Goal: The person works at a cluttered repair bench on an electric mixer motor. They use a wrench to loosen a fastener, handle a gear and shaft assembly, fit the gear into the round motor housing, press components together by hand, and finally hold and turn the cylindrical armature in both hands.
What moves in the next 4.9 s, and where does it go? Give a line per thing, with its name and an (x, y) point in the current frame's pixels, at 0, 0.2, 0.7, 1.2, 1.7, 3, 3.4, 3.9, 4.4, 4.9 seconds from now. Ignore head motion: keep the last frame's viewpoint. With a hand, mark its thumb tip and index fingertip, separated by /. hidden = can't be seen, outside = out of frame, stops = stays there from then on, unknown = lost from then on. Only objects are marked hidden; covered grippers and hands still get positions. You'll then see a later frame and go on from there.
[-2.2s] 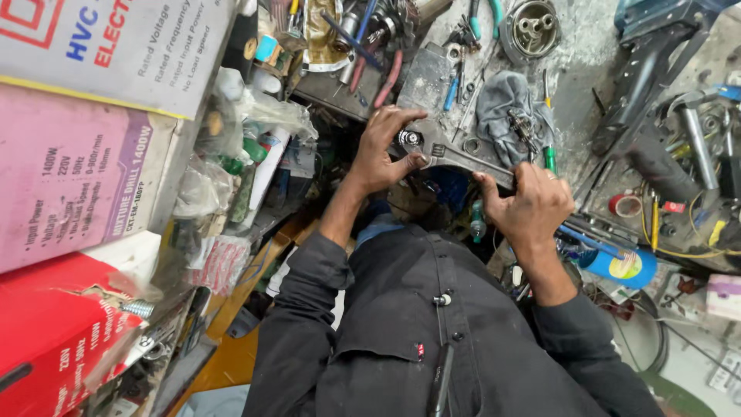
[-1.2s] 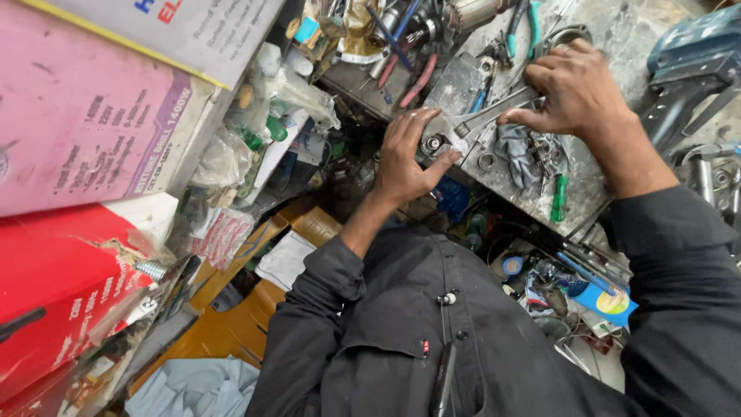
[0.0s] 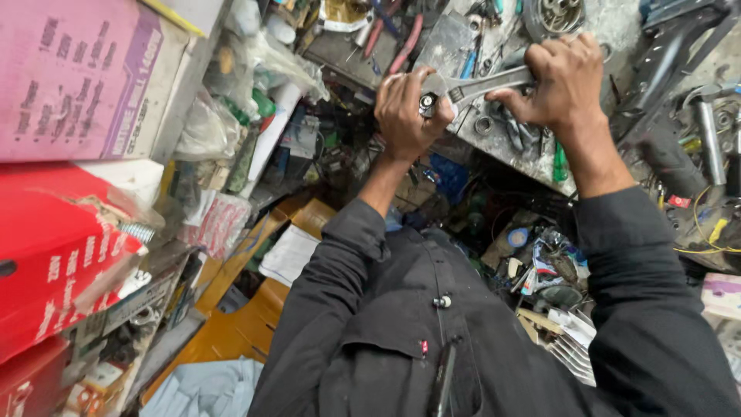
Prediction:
adjustable steel wrench: (515, 76) (518, 88) (514, 107) (501, 150) (506, 138) (587, 116) stops
thin steel rod: hidden hidden hidden hidden hidden (546, 125) (555, 123) (453, 162) (423, 165) (415, 155)
left hand: (447, 97)/(429, 70) (446, 97)/(431, 69) (442, 103)/(432, 73) (432, 102)/(429, 81) (423, 99)/(430, 85) (432, 123)/(440, 86) (428, 120)/(438, 84) (433, 122)/(440, 82) stops
right hand: (492, 102)/(541, 76) (491, 108)/(540, 88) (489, 125)/(537, 119) (481, 152)/(522, 173) (478, 139)/(528, 156) (541, 140)/(560, 124) (571, 131)/(563, 130) (473, 174)/(470, 176) (440, 174)/(443, 175) (419, 156)/(416, 159)

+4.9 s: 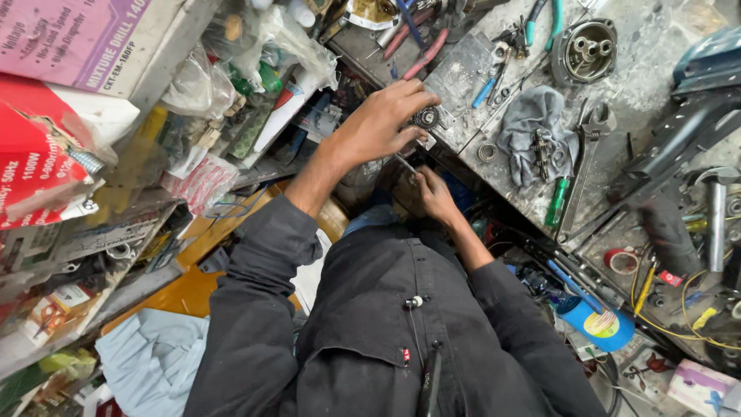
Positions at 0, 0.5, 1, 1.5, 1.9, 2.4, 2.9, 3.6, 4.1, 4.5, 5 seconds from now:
adjustable steel wrench: (585, 168) (585, 168) (585, 168) (585, 168) (585, 168) (585, 168) (585, 168) (585, 168) (585, 168) (589, 158) (547, 150)
thin steel rod: (409, 166) (408, 166) (407, 167) (405, 165) (390, 155) hidden hidden (515, 170) (503, 153) stops
left hand: (426, 137)/(438, 100) (423, 138)/(437, 100) (421, 129)/(439, 91) (418, 131)/(438, 96) (417, 132)/(438, 97) (421, 133)/(439, 97) (420, 131)/(440, 95) (421, 127)/(436, 94) (425, 126)/(428, 88) stops
right hand: (412, 168)/(409, 170) (385, 143)/(379, 124) (405, 168)/(407, 188) (397, 177)/(402, 175) (381, 145)/(394, 131) (410, 135)/(417, 113) (413, 137)/(420, 118) (502, 183)/(510, 177) (563, 166)/(581, 157) (580, 156)/(601, 153) (525, 148)/(546, 146)

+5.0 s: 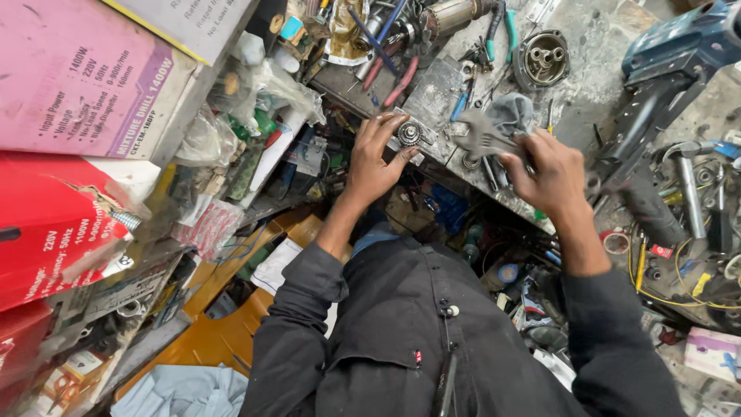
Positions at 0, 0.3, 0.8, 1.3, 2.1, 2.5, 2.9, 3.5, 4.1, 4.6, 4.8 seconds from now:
adjustable steel wrench: (523, 154) (491, 112) (472, 90) (487, 89) (499, 91) (505, 123) (500, 122) (505, 108) (567, 170) (560, 172) (560, 172)
gear and shaft assembly: (409, 133) (409, 134) (412, 132) (433, 132) hidden hidden hidden (409, 132) stops
thin steel rod: (487, 170) (487, 170) (487, 170) (487, 170) (487, 170) (487, 170) (487, 170) (487, 170) (487, 170) (487, 170) (482, 156)
left hand: (415, 150)/(406, 114) (414, 155)/(405, 117) (437, 151)/(404, 92) (456, 124)/(430, 109) (456, 120)/(439, 98) (454, 130)/(441, 108) (454, 135)/(440, 113) (403, 131)/(402, 99) (402, 134)/(408, 114) (407, 147)/(412, 119) (413, 148)/(415, 118)
right hand: (503, 155)/(521, 150) (473, 129)/(495, 117) (461, 117)/(464, 94) (474, 115)/(498, 83) (489, 111)/(537, 76) (492, 134)/(546, 123) (485, 142)/(539, 121) (532, 107)/(550, 115) (551, 200)/(568, 200) (529, 197)/(550, 182) (485, 171)/(496, 160)

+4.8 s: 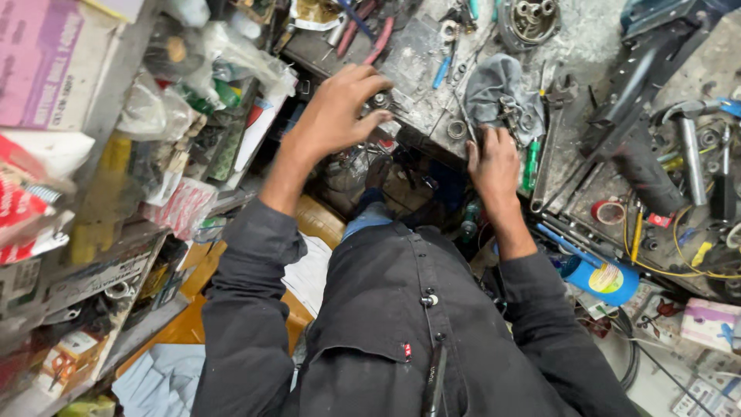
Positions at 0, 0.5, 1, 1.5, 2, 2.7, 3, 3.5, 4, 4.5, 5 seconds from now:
adjustable steel wrench: (551, 141) (551, 141) (551, 141) (551, 141) (551, 141) (551, 141) (558, 131) (578, 133) (479, 97) (474, 74) (475, 79)
gear and shaft assembly: (380, 101) (381, 98) (382, 99) (381, 102) (381, 102) (382, 101) (382, 99) (382, 99) (382, 99) (386, 99) (400, 96)
thin steel rod: (468, 125) (425, 161) (359, 144) (370, 148) (381, 154) (486, 111) (475, 126) stops
left hand: (388, 117)/(388, 84) (388, 117)/(386, 88) (391, 120)/(390, 90) (394, 116)/(391, 86) (394, 114)/(387, 85) (395, 117)/(391, 83) (397, 116)/(382, 76) (375, 119)/(352, 76) (389, 129)/(369, 68) (414, 125)/(393, 57) (421, 80)/(408, 71)
right hand: (472, 142)/(484, 130) (446, 174)/(454, 172) (383, 161)/(387, 164) (383, 163)/(388, 160) (382, 162)/(394, 162) (494, 129)/(503, 126) (547, 129)/(563, 129) (570, 111)/(583, 120) (454, 109)/(468, 92) (445, 98)/(448, 76) (452, 101)/(470, 73)

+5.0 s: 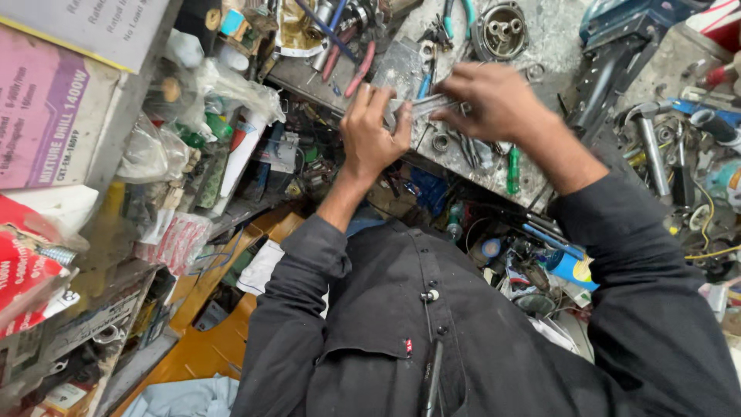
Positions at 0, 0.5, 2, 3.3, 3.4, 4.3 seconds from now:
adjustable steel wrench: (457, 97) (461, 98) (457, 124) (383, 13) outside outside
gear and shaft assembly: (390, 118) hidden hidden (374, 124) stops
left hand: (408, 102)/(395, 94) (361, 87)/(384, 89) (356, 90)/(385, 94) (384, 136)/(372, 101) (382, 139)/(372, 103) (375, 143)/(373, 105)
right hand: (437, 119)/(451, 92) (460, 111)/(502, 85) (458, 139)/(504, 132) (395, 45)/(406, 28) (357, 12)/outside (393, 32)/(395, 11)

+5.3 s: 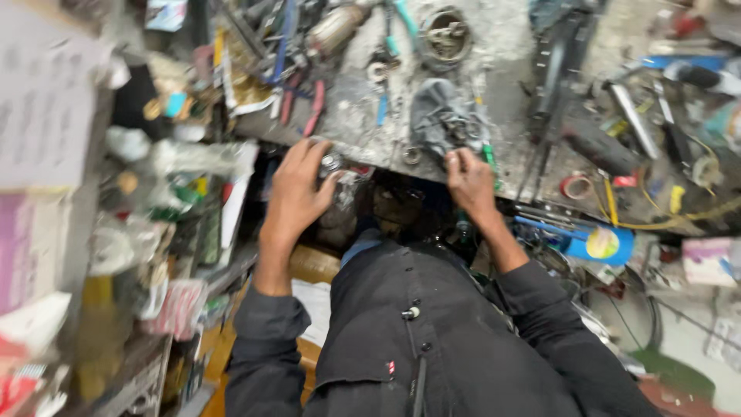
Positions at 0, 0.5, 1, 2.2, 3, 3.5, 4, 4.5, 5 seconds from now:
gear and shaft assembly: (331, 163) (331, 162) (330, 159) (335, 162) (338, 174) (380, 176) (406, 198) (422, 202) (419, 199)
thin steel rod: (453, 145) (383, 202) (372, 203) hidden hidden hidden (492, 133) (469, 109) (469, 109)
left hand: (338, 173)/(327, 142) (336, 174)/(330, 144) (326, 177)/(323, 139) (329, 179)/(338, 142) (331, 176)/(338, 156) (364, 190)/(367, 151) (384, 208)/(391, 174) (399, 219)/(409, 181) (399, 219)/(404, 178)
right hand: (450, 156)/(450, 159) (398, 210)/(400, 206) (390, 210)/(391, 209) (336, 196)/(347, 203) (351, 202)/(353, 198) (429, 214)/(431, 217) (504, 153)/(509, 149) (439, 210)/(443, 193) (428, 206)/(435, 190)

